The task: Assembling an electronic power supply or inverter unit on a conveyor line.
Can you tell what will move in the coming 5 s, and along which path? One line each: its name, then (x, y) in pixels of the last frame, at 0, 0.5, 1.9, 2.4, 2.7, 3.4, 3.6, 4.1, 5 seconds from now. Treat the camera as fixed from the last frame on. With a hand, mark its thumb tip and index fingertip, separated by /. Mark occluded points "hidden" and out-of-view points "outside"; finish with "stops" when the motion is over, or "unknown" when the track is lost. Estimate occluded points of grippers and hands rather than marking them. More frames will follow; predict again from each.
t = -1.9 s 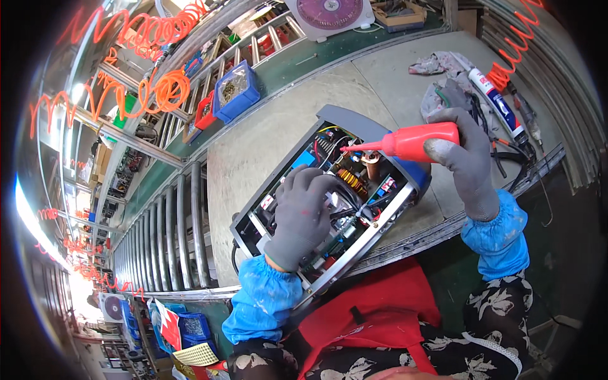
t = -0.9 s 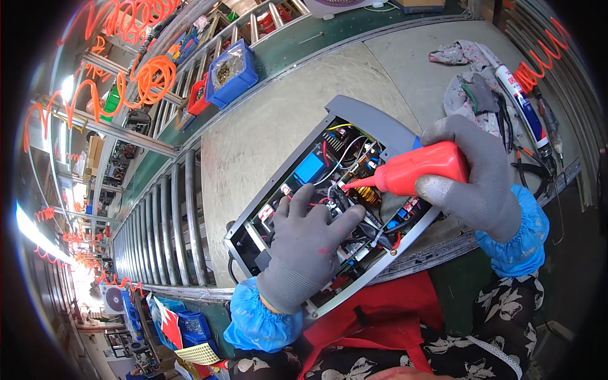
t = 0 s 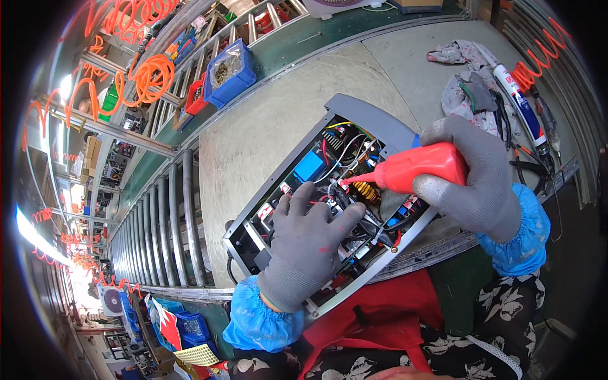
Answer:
red squeeze bottle with nozzle: (416, 169) (477, 161) (526, 288) (501, 360) (430, 374) (368, 304) (368, 292) (369, 287) (379, 299)
open power supply unit with blue front panel: (330, 200) (330, 200) (309, 219) (313, 209) (308, 198) (300, 196) stops
left hand: (344, 229)/(357, 208) (306, 243)/(316, 209) (244, 323)/(246, 313) (237, 309)/(236, 289) (224, 291)/(215, 268) (218, 289)/(213, 270) (220, 291)/(213, 269) stops
right hand: (427, 187)/(429, 145) (517, 161)/(496, 138) (549, 308)/(553, 265) (491, 371)/(540, 363) (435, 367)/outside (374, 304)/(381, 317) (375, 297)/(381, 311) (376, 294)/(371, 305) (382, 302)/(388, 315)

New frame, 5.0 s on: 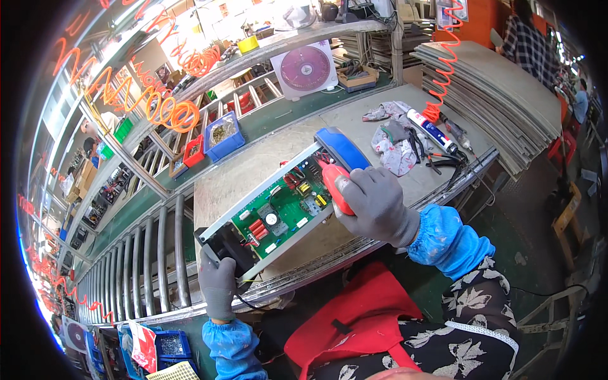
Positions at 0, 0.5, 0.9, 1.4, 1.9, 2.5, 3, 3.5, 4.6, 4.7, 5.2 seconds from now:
red squeeze bottle with nozzle: (336, 185) (334, 187) (334, 187) (348, 185) (362, 201) (348, 198) (344, 194) (346, 195) (362, 194) (377, 195) (372, 199)
right hand: (341, 203)/(341, 182) (340, 206)/(336, 183) (340, 208)/(336, 187) (354, 197)/(358, 174) (368, 219)/(373, 196) (352, 220)/(352, 199) (347, 215)/(349, 195) (350, 213)/(353, 191) (366, 208)/(375, 187) (382, 208)/(396, 184) (378, 210)/(385, 187)

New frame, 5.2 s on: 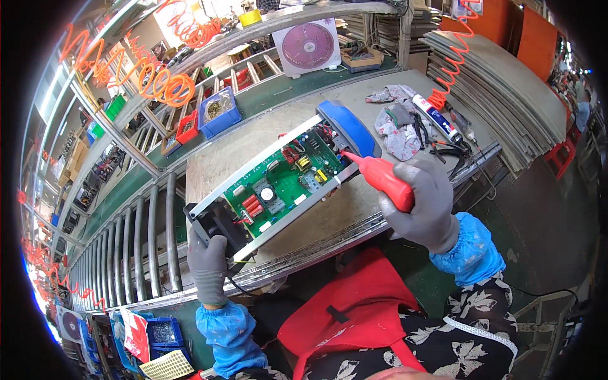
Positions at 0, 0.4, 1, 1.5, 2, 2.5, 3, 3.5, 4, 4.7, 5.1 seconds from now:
red squeeze bottle with nozzle: (384, 180) (365, 183) (370, 180) (375, 176) (383, 170) (386, 169) (384, 177) (365, 184) (377, 181) (413, 175) (387, 175)
left hand: (216, 238)/(211, 224) (219, 242)/(210, 225) (222, 248)/(212, 232) (221, 250)/(211, 232) unknown
right hand: (389, 193)/(400, 169) (374, 202)/(372, 175) (378, 192)/(377, 166) (381, 185)/(383, 159) (387, 178)/(394, 151) (389, 182)/(398, 155) (386, 191)/(397, 165) (372, 205)/(372, 185) (382, 194)/(387, 168) (416, 185)/(432, 161) (387, 183)/(395, 159)

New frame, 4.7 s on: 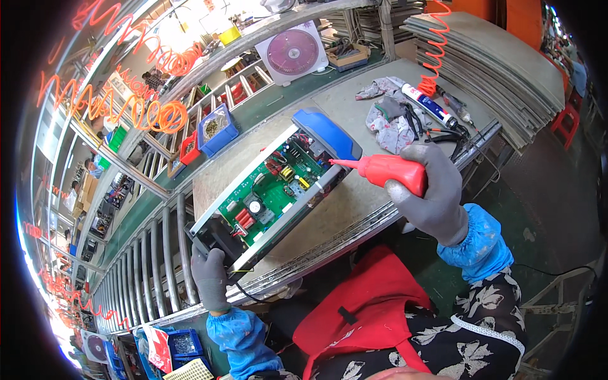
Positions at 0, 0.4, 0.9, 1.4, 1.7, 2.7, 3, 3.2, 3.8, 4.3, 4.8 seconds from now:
red squeeze bottle with nozzle: (389, 173) (359, 177) (354, 171) (353, 173) (350, 176) (377, 141) (346, 126) (319, 128) (306, 130) (305, 128) (298, 127)
open power supply unit with blue front panel: (271, 190) (271, 192) (271, 193) (270, 195) (270, 193) (261, 192) (256, 199) (244, 201) stops
left hand: (216, 252)/(212, 237) (216, 254)/(211, 238) (217, 256)/(206, 235) (218, 256)/(209, 237) (217, 254)/(209, 236) (213, 239)/(193, 218) (245, 228)/(239, 225) (233, 226)/(229, 220) (239, 228)/(240, 225) stops
right hand: (394, 182)/(406, 156) (362, 184)/(364, 160) (358, 178)/(359, 151) (356, 178)/(358, 157) (354, 184)/(355, 163) (386, 149)/(395, 117) (353, 133)/(358, 105) (325, 131)/(323, 107) (311, 133)/(303, 117) (309, 131)/(302, 116) (301, 130)/(294, 116)

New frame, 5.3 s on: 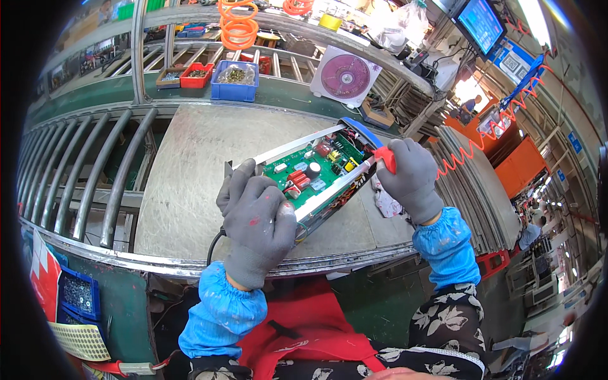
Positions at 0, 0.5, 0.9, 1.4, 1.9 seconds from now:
red squeeze bottle with nozzle: (385, 158) (420, 170) (407, 216) (336, 240) (336, 227)
open power supply unit with blue front panel: (306, 181) (312, 185) (272, 174) (290, 172) (290, 172)
left hand: (285, 206)/(281, 201) (281, 240)/(241, 209) (204, 194)/(192, 175) (348, 254)/(339, 246) (339, 234)/(336, 239)
right hand: (382, 160)/(392, 149) (426, 172)/(438, 161) (429, 216)/(419, 210) (352, 251)/(335, 257) (345, 233)/(335, 243)

